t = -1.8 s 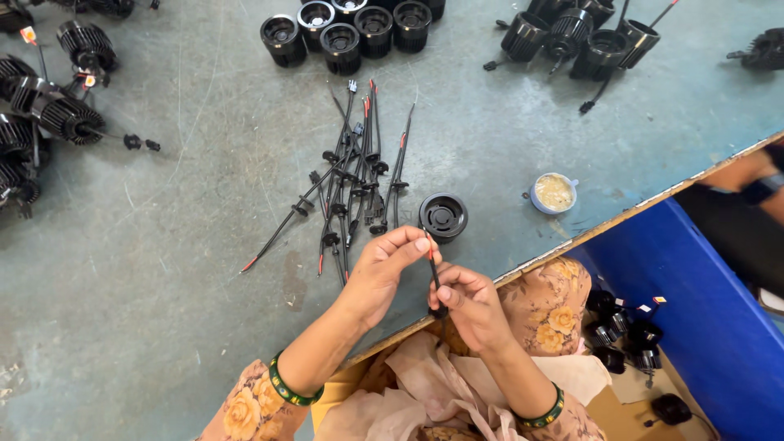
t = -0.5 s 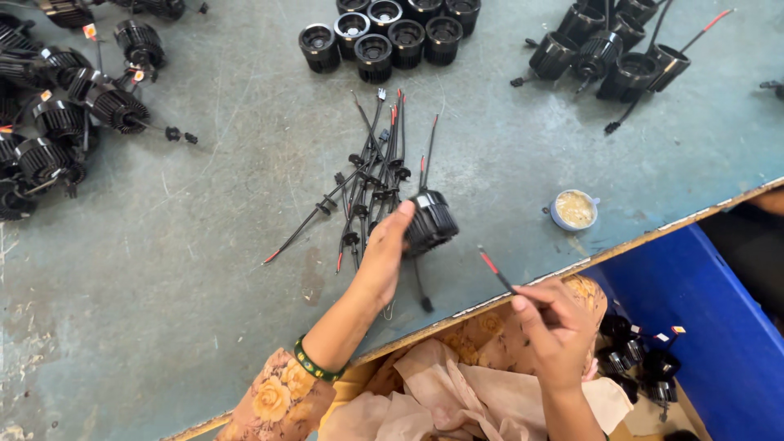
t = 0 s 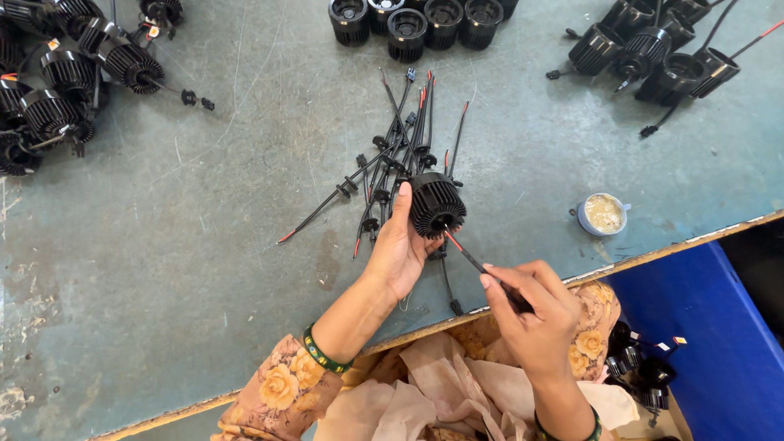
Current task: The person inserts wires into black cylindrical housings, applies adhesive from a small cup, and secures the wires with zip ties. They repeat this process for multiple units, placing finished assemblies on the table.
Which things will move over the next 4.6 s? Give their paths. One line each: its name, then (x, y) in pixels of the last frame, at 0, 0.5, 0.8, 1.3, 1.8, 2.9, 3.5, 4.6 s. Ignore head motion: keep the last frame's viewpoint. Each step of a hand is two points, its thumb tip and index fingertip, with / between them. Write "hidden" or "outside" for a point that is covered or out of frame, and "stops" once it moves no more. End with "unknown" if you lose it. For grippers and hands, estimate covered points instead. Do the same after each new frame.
black finned cylindrical housing: (436, 205) (445, 211) (450, 212) (488, 263) (490, 265) (484, 255) (484, 257) (486, 262)
black wire with red tip: (490, 277) (493, 269) (495, 264) (493, 296) (491, 323) hidden hidden (480, 326)
left hand: (402, 186)/(442, 195) (412, 194)/(447, 200) (424, 199)/(450, 199) (500, 311)/(481, 219) (500, 313)/(483, 222) (494, 303)/(475, 215) (494, 304)/(479, 218) (491, 309)/(484, 224)
right hand: (488, 277)/(494, 265) (487, 270)/(493, 256) (489, 264)/(494, 252) (489, 275)/(497, 251) (492, 274)/(495, 260) (477, 275)/(474, 264) (483, 279)/(479, 260) (485, 278)/(485, 262)

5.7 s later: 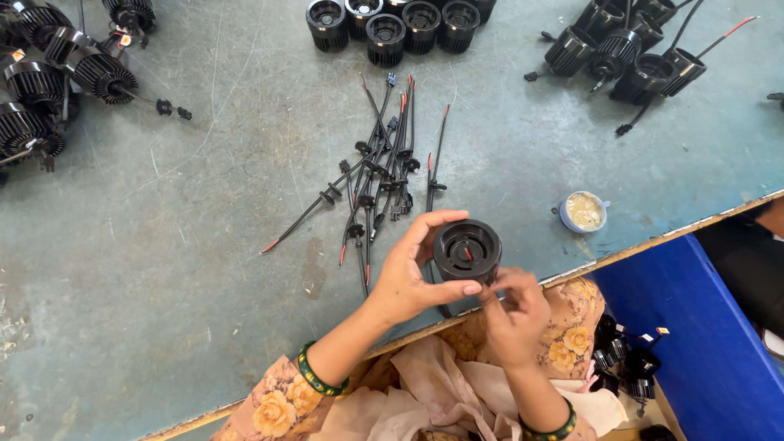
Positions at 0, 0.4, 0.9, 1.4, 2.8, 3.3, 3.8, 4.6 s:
black finned cylindrical housing: (467, 252) (459, 252) (427, 249) (418, 250) (431, 239) (443, 226) (452, 233) (453, 237)
black wire with red tip: (483, 298) (478, 323) (452, 297) (437, 297) (436, 243) (469, 271) stops
left hand: (475, 289)/(461, 216) (458, 261)/(457, 215) (437, 245)/(440, 209) (438, 244)/(431, 199) (464, 247)/(432, 189) (458, 241)/(431, 185) (452, 246)/(439, 190) (448, 259)/(435, 196)
right hand: (478, 286)/(494, 285) (481, 292)/(484, 280) (442, 287)/(460, 299) (439, 278)/(446, 274) (447, 246)/(443, 239) (486, 232)/(490, 214) (460, 243)/(450, 228) (448, 244)/(453, 242)

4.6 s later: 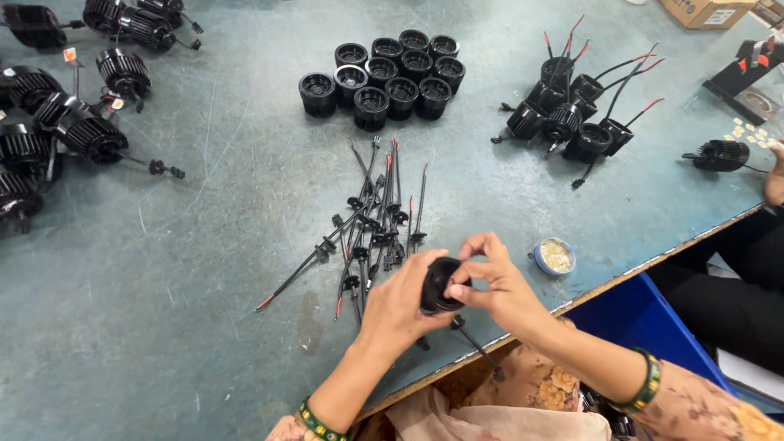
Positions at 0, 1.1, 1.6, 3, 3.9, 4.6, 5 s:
black finned cylindrical housing: (442, 285) (434, 289) (444, 289) (505, 121) stops
black wire with red tip: (459, 323) (465, 317) (493, 315) (485, 120) stops
black finned cylindrical housing: (432, 98) (432, 98) (432, 98) (432, 98) (432, 98) (432, 98) (433, 134)
black finned cylindrical housing: (401, 97) (401, 97) (401, 97) (401, 97) (401, 97) (401, 97) (389, 118)
black finned cylindrical housing: (381, 71) (381, 71) (381, 71) (381, 71) (381, 71) (381, 71) (396, 87)
black finned cylindrical housing: (386, 50) (386, 50) (386, 50) (386, 50) (386, 50) (394, 52) (398, 70)
black finned cylindrical housing: (448, 74) (448, 74) (448, 74) (448, 74) (448, 74) (454, 79) (454, 108)
black finned cylindrical housing: (413, 42) (413, 42) (413, 42) (413, 42) (413, 42) (419, 44) (426, 61)
black finned cylindrical housing: (443, 48) (443, 48) (443, 48) (443, 48) (443, 48) (456, 54) (455, 73)
left hand: (454, 310)/(441, 251) (436, 309)/(434, 261) (449, 326)/(440, 265) (446, 310)/(436, 272) (478, 84)/(475, 37) (480, 55)/(465, 37) (486, 83)/(469, 67)
right hand: (451, 295)/(456, 293) (490, 340)/(487, 352) (547, 335)/(535, 341) (560, 202)/(551, 218) (473, 253)/(478, 268) (469, 261)/(474, 270) (474, 252)/(474, 263)

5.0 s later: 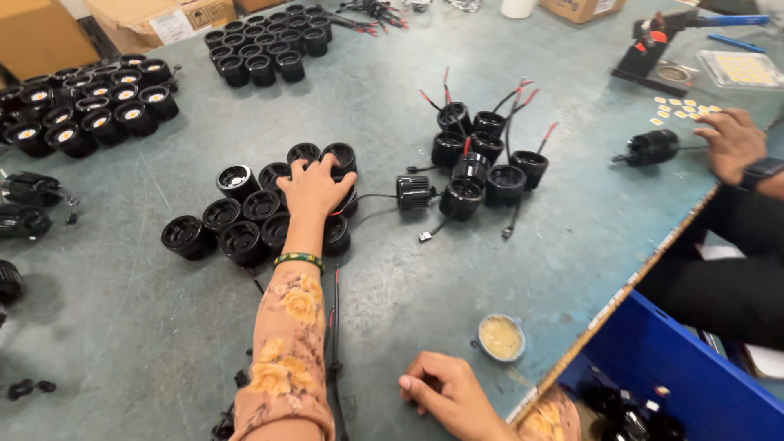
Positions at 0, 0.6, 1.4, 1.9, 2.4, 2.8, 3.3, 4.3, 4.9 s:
black finned cylindrical housing: (222, 218) (222, 218) (222, 218) (222, 218) (222, 218) (222, 218) (170, 246) (201, 272) (201, 272)
black finned cylindrical housing: (236, 184) (236, 184) (236, 184) (233, 180) (243, 204) (266, 226) (263, 242) stops
black finned cylindrical housing: (333, 234) (331, 334) (327, 358) stops
black finned cylindrical housing: (243, 243) (234, 273) (232, 302) (232, 324) stops
black finned cylindrical housing: (278, 233) (251, 304) (242, 375) stops
black finned cylindrical housing: (261, 208) (222, 303) stops
black finned cylindrical housing: (276, 178) (275, 256) (281, 273) stops
black finned cylindrical housing: (347, 198) (351, 283) (342, 293) stops
black finned cylindrical housing: (304, 157) (317, 235) (305, 246) stops
black finned cylindrical housing: (339, 159) (359, 240) (351, 249) stops
left hand: (362, 170)/(341, 157) (373, 261)/(356, 248) (258, 216)/(211, 179) (257, 189)/(227, 163) (257, 206)/(250, 199) (272, 228)/(271, 224) (201, 234)/(157, 210) outside outside
right hand: (404, 381)/(411, 392) (410, 388)/(412, 398) (409, 392)/(413, 401) (407, 379)/(411, 391) (399, 384)/(408, 396) (391, 389)/(398, 401) (392, 391)/(398, 402) outside outside

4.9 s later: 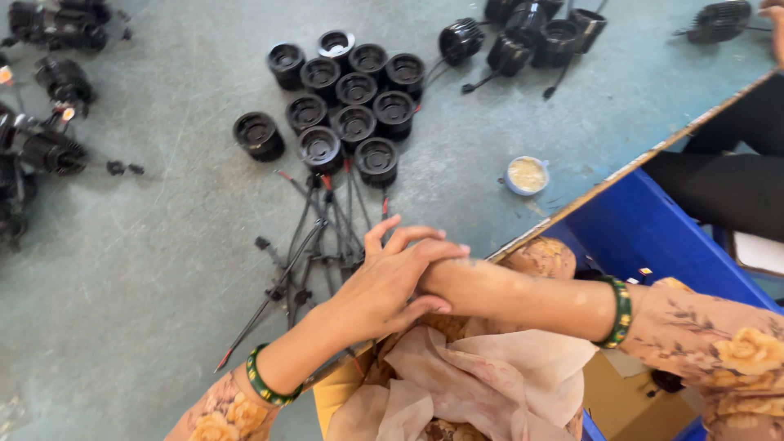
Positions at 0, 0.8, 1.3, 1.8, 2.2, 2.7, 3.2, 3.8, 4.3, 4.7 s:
black wire with red tip: hidden (400, 261) (411, 252) (413, 245) (420, 245) (406, 232) (427, 223) (444, 245) (450, 245) (468, 258)
bunch of black wires: (315, 263) (323, 263) (300, 247) (206, 214) stops
black finned cylindrical housing: (376, 160) (376, 160) (376, 160) (376, 160) (376, 160) (366, 175) (352, 172) (391, 185) (397, 175) (397, 175)
left hand: (447, 308)/(459, 246) (395, 370)/(405, 322) (338, 296)/(337, 278) (251, 249)/(245, 245) (371, 244)/(367, 220) (388, 188)/(365, 143) (379, 183)/(350, 144) (414, 201)/(419, 188) (428, 197)/(430, 194) (441, 208)/(436, 203)
right hand: (427, 297)/(422, 283) (396, 254)/(394, 237) (398, 249)/(406, 240) (395, 249)/(415, 247) (401, 240)/(423, 243) (398, 230)/(408, 224) (423, 217)/(422, 207) (435, 234)/(432, 230) (444, 228)/(441, 219) (452, 226)/(447, 225)

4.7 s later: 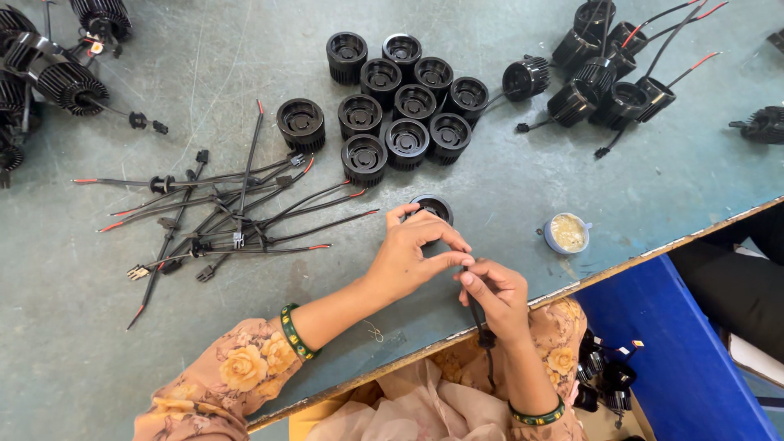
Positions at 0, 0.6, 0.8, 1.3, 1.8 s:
black wire with red tip: (479, 318) (470, 315) (473, 317) (475, 318) (609, 308)
left hand: (466, 263)/(461, 255) (462, 258)/(466, 230) (464, 265)/(467, 225) (459, 266)/(467, 237) (438, 238)/(423, 191)
right hand: (467, 277)/(461, 274) (459, 275)/(457, 274) (463, 274)/(461, 269) (463, 273)/(462, 266) (584, 277)/(581, 269)

